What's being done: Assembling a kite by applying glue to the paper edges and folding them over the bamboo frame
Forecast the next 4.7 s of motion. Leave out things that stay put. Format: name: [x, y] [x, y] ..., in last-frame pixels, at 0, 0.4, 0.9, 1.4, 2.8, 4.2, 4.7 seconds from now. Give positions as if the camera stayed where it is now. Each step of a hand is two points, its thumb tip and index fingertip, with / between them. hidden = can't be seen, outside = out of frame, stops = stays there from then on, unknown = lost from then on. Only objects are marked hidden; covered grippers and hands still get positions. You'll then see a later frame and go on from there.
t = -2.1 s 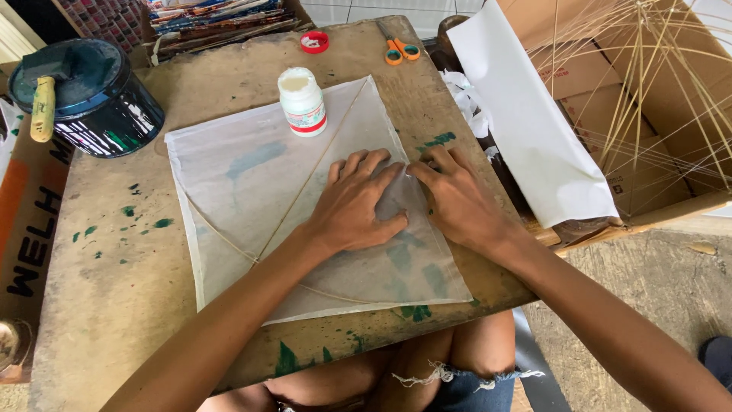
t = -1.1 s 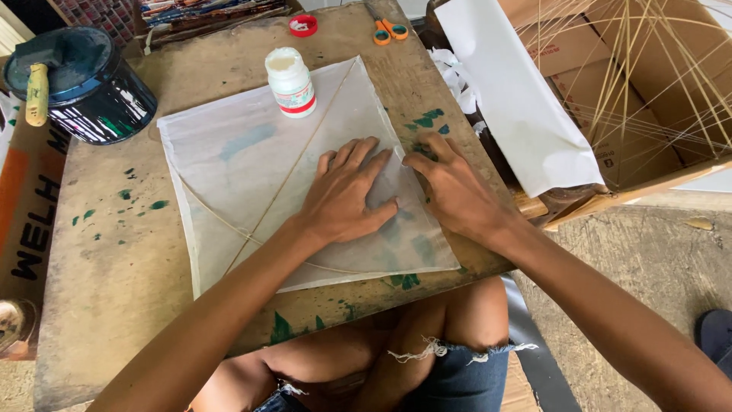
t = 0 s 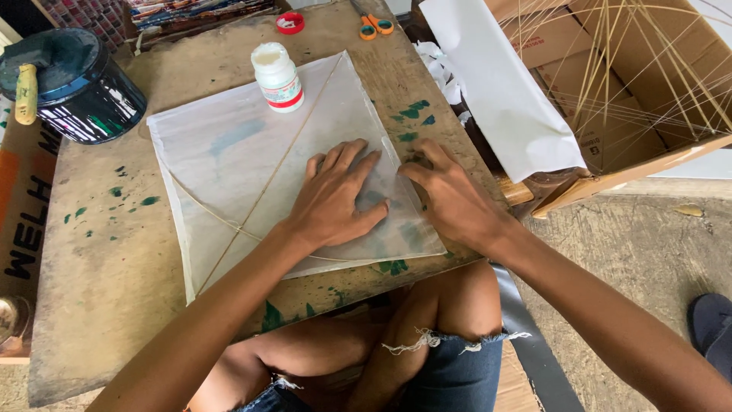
left hand: [387, 205]/[377, 157] [389, 212]/[380, 160] [394, 222]/[388, 173] [395, 221]/[395, 181] [395, 221]/[393, 184] [401, 224]/[394, 187] [410, 233]/[395, 185]
right hand: [426, 194]/[395, 171] [436, 202]/[400, 185] [437, 209]/[406, 193] [437, 209]/[411, 209] [420, 170]/[388, 153] [457, 208]/[402, 190] [455, 217]/[414, 202]

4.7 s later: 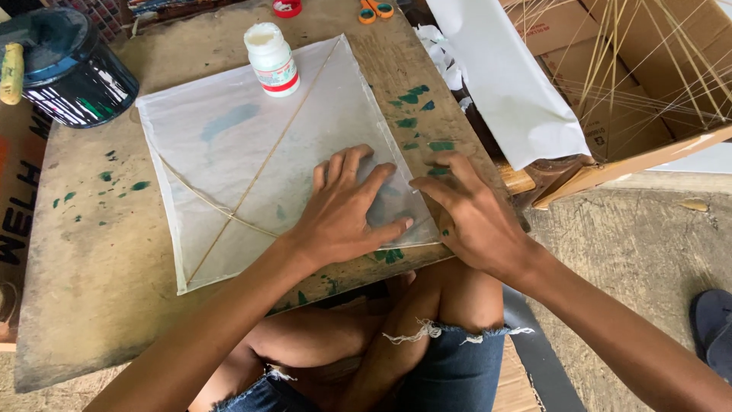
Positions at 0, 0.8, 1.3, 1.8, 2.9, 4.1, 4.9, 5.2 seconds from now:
left hand: [407, 222]/[393, 172] [412, 220]/[397, 175] [409, 219]/[399, 173] [400, 204]/[381, 145] [280, 77]/[237, 37] [279, 77]/[237, 39] stops
right hand: [454, 205]/[411, 189] [452, 205]/[413, 198] [459, 217]/[424, 215] [439, 151]/[407, 127] [271, 80]/[276, 58] [268, 80]/[279, 61] [265, 82]/[278, 68] [261, 79]/[276, 65]

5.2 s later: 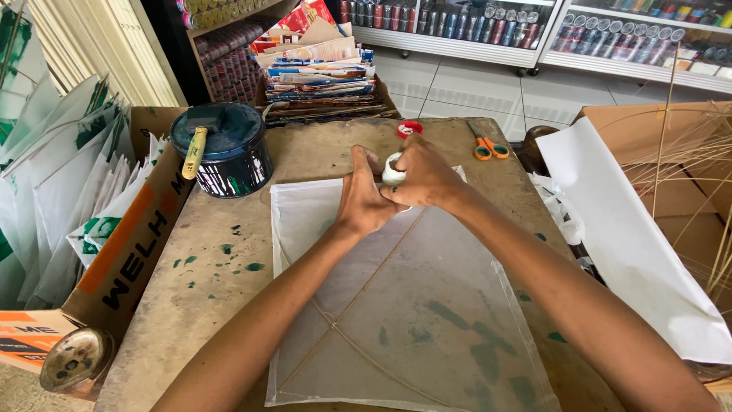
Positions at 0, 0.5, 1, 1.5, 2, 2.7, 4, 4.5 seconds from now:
left hand: [405, 200]/[376, 164] [406, 200]/[377, 165] [406, 200]/[377, 164] [413, 201]/[380, 160] [490, 367]/[498, 342] outside/[542, 404] outside outside
right hand: [383, 193]/[397, 183] [383, 195]/[397, 186] [398, 195]/[404, 159] [451, 198]/[446, 167] [579, 352]/[556, 345] [596, 400]/[566, 403] [598, 405]/[562, 395] outside/[554, 397]

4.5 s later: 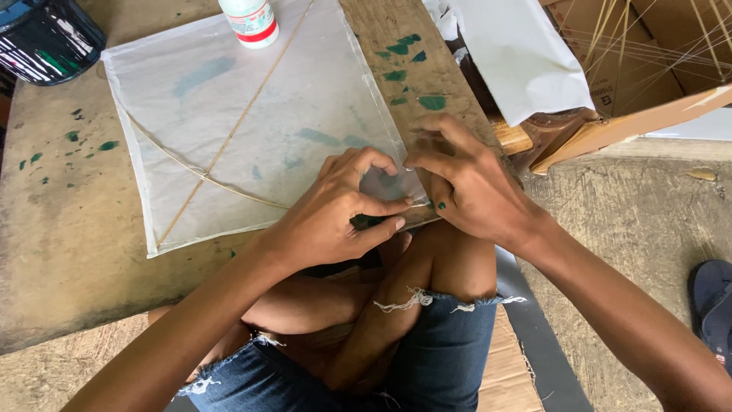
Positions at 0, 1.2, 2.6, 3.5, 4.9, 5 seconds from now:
white glue jar with red label: [249, 17] [249, 17] [249, 17] [249, 17] outside outside
left hand: [402, 225]/[412, 213] [393, 225]/[404, 211] [395, 224]/[402, 215] [344, 153]/[344, 147] outside outside
right hand: [442, 171]/[405, 168] [445, 185]/[410, 181] [464, 193]/[433, 203] [392, 111]/[369, 77] outside outside

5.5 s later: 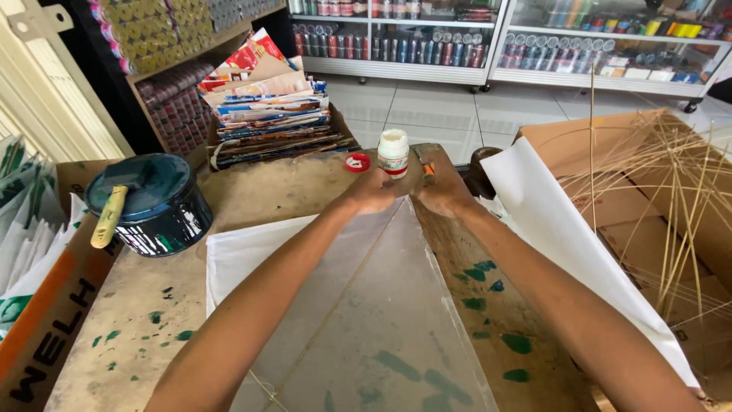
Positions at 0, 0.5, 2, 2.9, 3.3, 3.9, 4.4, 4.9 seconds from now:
white paper kite with bamboo frame: [341, 320] [341, 319] [338, 336] [348, 392] [361, 384] [330, 396] [353, 389] [342, 371]
left hand: [401, 192]/[397, 198] [415, 188]/[399, 191] [412, 160]/[403, 150] [394, 156]/[390, 136] [360, 175]/[358, 151] [287, 240]/[270, 195] [227, 280]/[226, 256] [228, 304]/[215, 266]
right hand: [415, 188]/[421, 163] [413, 188]/[423, 162] [399, 197]/[420, 147] [397, 195]/[415, 124] [373, 215]/[375, 137] [311, 264]/[286, 195] [267, 274]/[228, 212] [253, 299]/[234, 261]

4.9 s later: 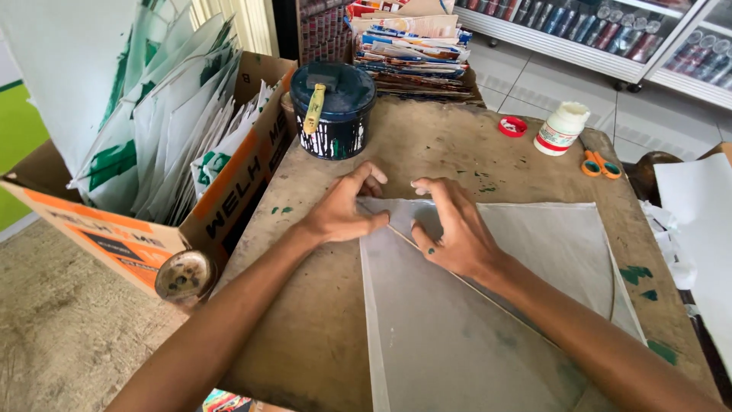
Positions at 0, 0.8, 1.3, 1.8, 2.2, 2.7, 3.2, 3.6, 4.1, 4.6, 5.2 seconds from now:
white paper kite with bamboo frame: [509, 309] [491, 291] [478, 277] [477, 281] [476, 281] [482, 285] [486, 284] stops
left hand: [394, 218]/[384, 182] [379, 220]/[378, 189] [368, 215]/[374, 200] [368, 221]/[377, 201] [368, 220]/[378, 205] [370, 220]/[379, 203] [373, 222]/[379, 206] [372, 221]/[381, 203] [371, 221]/[380, 205] stops
right hand: [418, 222]/[413, 183] [405, 225]/[405, 187] [401, 222]/[403, 187] [404, 225]/[405, 191] stops

